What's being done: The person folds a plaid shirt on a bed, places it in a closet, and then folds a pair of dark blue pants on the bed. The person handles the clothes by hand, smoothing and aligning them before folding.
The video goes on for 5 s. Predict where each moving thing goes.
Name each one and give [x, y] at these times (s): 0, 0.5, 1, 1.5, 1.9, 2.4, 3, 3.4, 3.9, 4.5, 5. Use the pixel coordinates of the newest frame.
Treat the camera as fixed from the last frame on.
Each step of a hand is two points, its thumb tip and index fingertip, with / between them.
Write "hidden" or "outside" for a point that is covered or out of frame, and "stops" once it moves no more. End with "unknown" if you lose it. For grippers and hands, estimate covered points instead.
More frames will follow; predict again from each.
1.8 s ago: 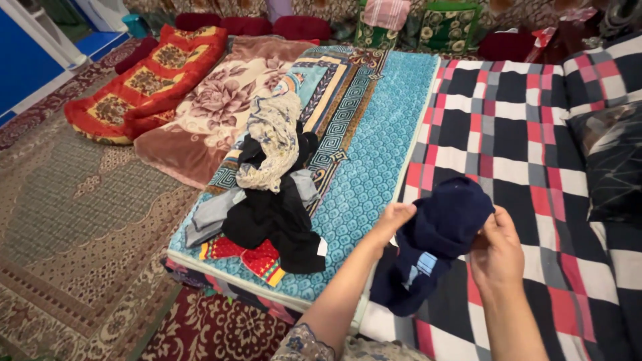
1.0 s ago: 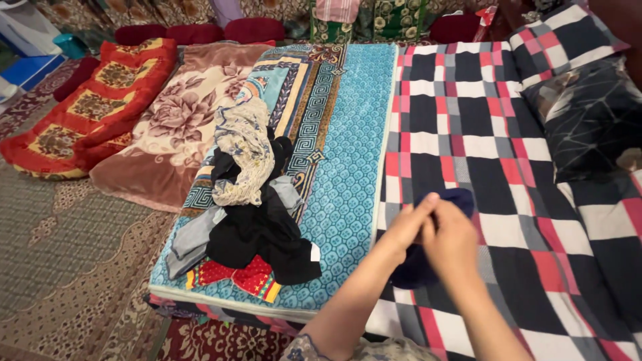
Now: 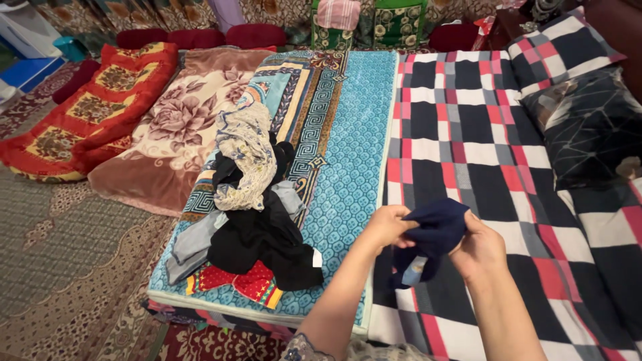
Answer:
dark blue pants: [429, 236] [435, 243] [430, 234] [444, 258] [435, 258] [437, 253] [429, 247] [414, 202] [459, 239] [432, 216] [433, 210]
left hand: [417, 224]/[417, 221] [421, 197]/[441, 203] [425, 199]/[431, 207] [463, 223]/[452, 224] [444, 212]/[443, 217] [461, 231]/[449, 198] [418, 217]/[424, 220] [394, 190]/[414, 190] [464, 257]/[445, 227] [412, 191]/[404, 201] [401, 191]/[403, 203]
right hand: [464, 212]/[459, 208] [459, 204]/[452, 208] [450, 212]/[451, 213] [482, 198]/[473, 213] [474, 211]/[472, 202] [463, 208]/[469, 192] [448, 216]/[493, 162] [451, 234]/[449, 223] [471, 197]/[467, 184] [434, 239]/[460, 223] [441, 220]/[440, 194]

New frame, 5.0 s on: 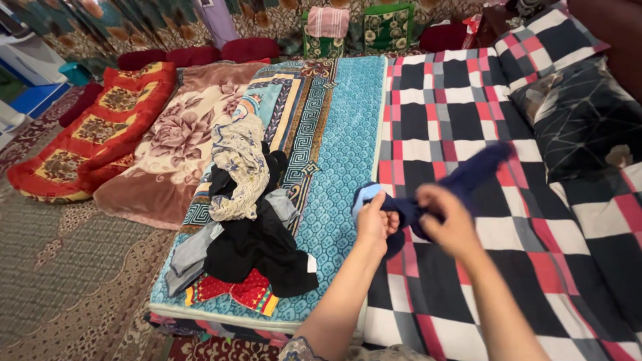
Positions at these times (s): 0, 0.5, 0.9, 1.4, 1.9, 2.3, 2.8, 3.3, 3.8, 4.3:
dark blue pants: [413, 209] [409, 246] [426, 221] [420, 224] [418, 239] [429, 262] [430, 245] [443, 244] [434, 240] [417, 239]
left hand: [383, 192]/[386, 204] [420, 204]/[413, 202] [409, 209]/[410, 205] [384, 200]/[384, 199] [384, 210]/[380, 205] [428, 221]/[426, 216] [414, 204]/[407, 210] [425, 223]/[414, 222] [412, 198]/[417, 204] [403, 192]/[401, 200]
right hand: [419, 218]/[417, 193] [424, 215]/[425, 201] [439, 212]/[445, 203] [477, 221]/[478, 209] [467, 193]/[458, 198] [471, 203]/[460, 205] [480, 220]/[476, 215] [476, 204]/[458, 200] [483, 223]/[484, 201] [450, 223]/[447, 219]

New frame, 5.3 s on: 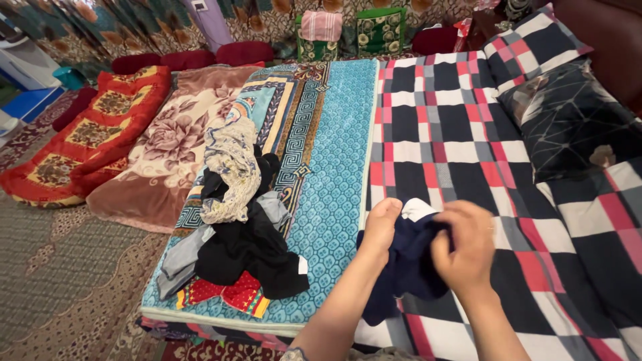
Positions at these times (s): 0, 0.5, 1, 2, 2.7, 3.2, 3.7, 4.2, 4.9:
dark blue pants: [409, 256] [407, 259] [418, 245] [407, 258] [439, 241] [434, 258] [420, 235] [404, 253] [433, 251]
left hand: [397, 202]/[401, 202] [410, 216]/[411, 201] [398, 210]/[391, 206] [403, 233]/[407, 231] [434, 236]/[431, 219] [428, 220]/[424, 220] [404, 205]/[409, 205] [409, 205]/[414, 201] [423, 217]/[417, 211]
right hand: [440, 229]/[435, 219] [429, 235]/[433, 224] [446, 229]/[446, 217] [428, 228]/[428, 228] [462, 205]/[466, 210] [458, 201]/[461, 207] [444, 221]/[456, 218] [421, 234]/[424, 231] [458, 214]/[457, 216]

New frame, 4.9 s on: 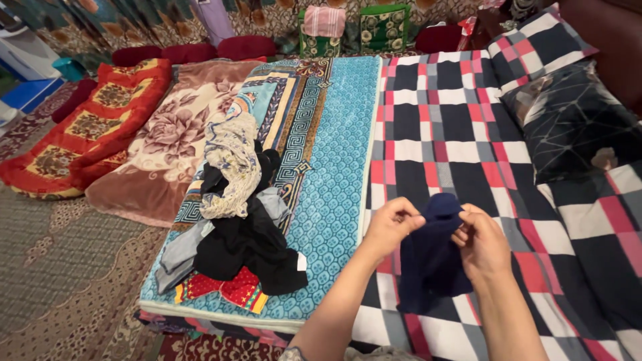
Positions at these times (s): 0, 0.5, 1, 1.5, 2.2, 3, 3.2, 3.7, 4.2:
dark blue pants: [434, 251] [433, 257] [417, 253] [424, 239] [429, 251] [410, 248] [415, 251] [416, 250] [410, 249]
left hand: [425, 216]/[419, 210] [439, 227]/[435, 216] [424, 206]/[422, 208] [421, 229]/[417, 229] [403, 204]/[403, 198] [400, 196]/[403, 198] [408, 206]/[410, 210] [409, 203]/[415, 201] [402, 196]/[410, 205]
right hand: [461, 214]/[460, 216] [461, 217]/[460, 219] [451, 232]/[461, 242] [477, 204]/[478, 202] [467, 213]/[460, 209] [434, 218]/[434, 216] [450, 205]/[455, 195] [451, 205]/[452, 199] [442, 215]/[444, 213]

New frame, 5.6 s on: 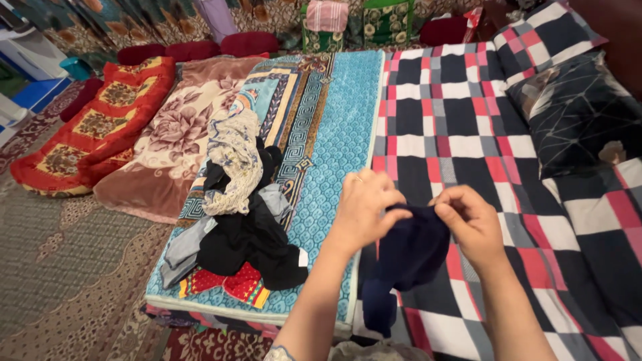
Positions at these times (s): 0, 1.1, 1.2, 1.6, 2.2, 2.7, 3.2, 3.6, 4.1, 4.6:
dark blue pants: [409, 253] [398, 243] [401, 250] [387, 244] [395, 252] [398, 232] [444, 246] [529, 251] [448, 273] [446, 266]
left hand: [414, 213]/[401, 203] [408, 253]/[372, 220] [402, 239]/[376, 216] [368, 207]/[373, 210] [365, 203]/[374, 201] [355, 198]/[364, 185] [409, 192]/[423, 182] [497, 188]/[512, 171] [357, 251]/[357, 237] [413, 294]/[414, 278]
right hand: [437, 202]/[437, 206] [387, 198]/[386, 201] [382, 198]/[383, 199] [387, 269]/[394, 220] [394, 228]/[388, 194] [452, 239]/[445, 225] [500, 244]/[503, 231] [596, 237]/[598, 234] [377, 291]/[383, 281] [414, 299]/[417, 287]

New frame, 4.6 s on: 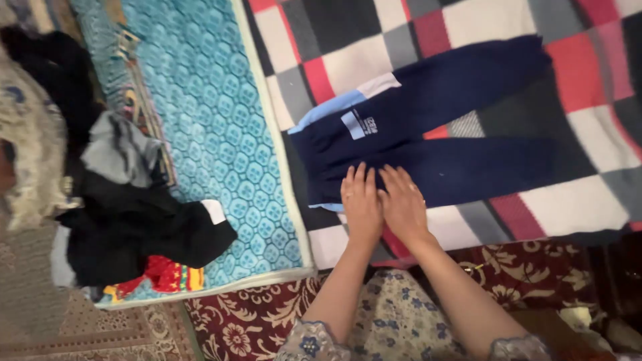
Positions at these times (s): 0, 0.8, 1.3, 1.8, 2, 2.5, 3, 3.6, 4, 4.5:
dark blue pants: [416, 130] [418, 139] [421, 145] [419, 140] [419, 140] [419, 140] [419, 140] [418, 121] [410, 115] [409, 107]
left hand: [377, 190]/[373, 169] [366, 210]/[366, 200] [353, 211]/[353, 213] [356, 133]/[333, 107] [331, 119]/[304, 99] [373, 189]/[346, 169] [396, 234]/[389, 203] [310, 194]/[318, 173] [302, 139]/[293, 131] [281, 134]/[274, 129]
right hand: [381, 191]/[381, 171] [486, 208]/[478, 195] [494, 192]/[485, 185] [437, 100]/[440, 60] [505, 58]/[535, 30] [446, 190]/[459, 157] [459, 221]/[456, 185] [538, 141]/[526, 129] [509, 68]/[517, 55] [545, 49]/[552, 37]

